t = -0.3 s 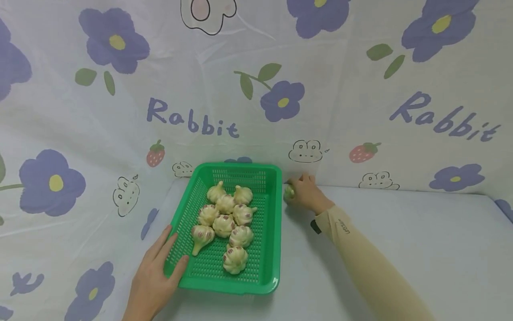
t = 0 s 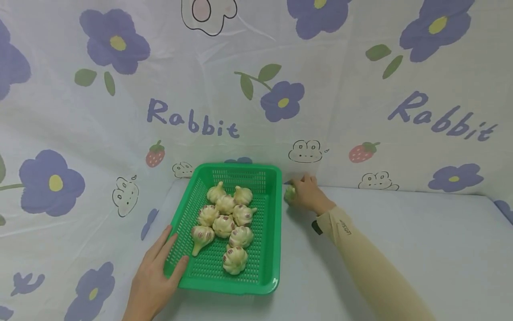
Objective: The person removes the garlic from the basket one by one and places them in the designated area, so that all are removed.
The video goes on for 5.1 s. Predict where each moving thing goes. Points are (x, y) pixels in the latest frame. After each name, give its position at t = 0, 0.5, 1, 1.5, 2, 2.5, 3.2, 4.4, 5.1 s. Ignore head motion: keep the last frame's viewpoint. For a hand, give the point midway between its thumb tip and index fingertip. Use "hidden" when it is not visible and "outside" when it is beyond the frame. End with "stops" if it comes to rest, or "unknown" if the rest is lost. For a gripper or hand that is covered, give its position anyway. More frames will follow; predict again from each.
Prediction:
right hand: (289, 188) (292, 187) (296, 186) (297, 184) (288, 180) (269, 185) (240, 202) (227, 241) (230, 251)

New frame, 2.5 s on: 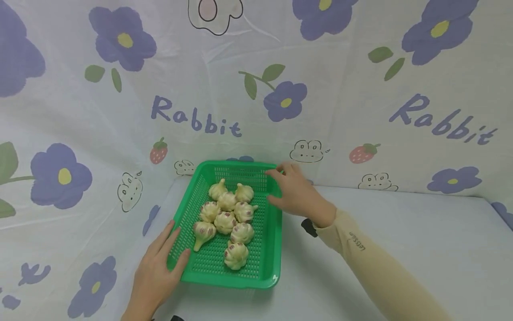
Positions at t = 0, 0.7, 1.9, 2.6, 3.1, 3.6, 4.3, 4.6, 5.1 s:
purple-streaked garlic bulb: (236, 256) (236, 256) (236, 256) (231, 259) (231, 260) (226, 257) (221, 251) (221, 245) (237, 225)
right hand: (271, 183) (242, 199) (229, 238) (231, 247) (231, 249) (229, 249) (220, 239) (223, 238) (242, 222)

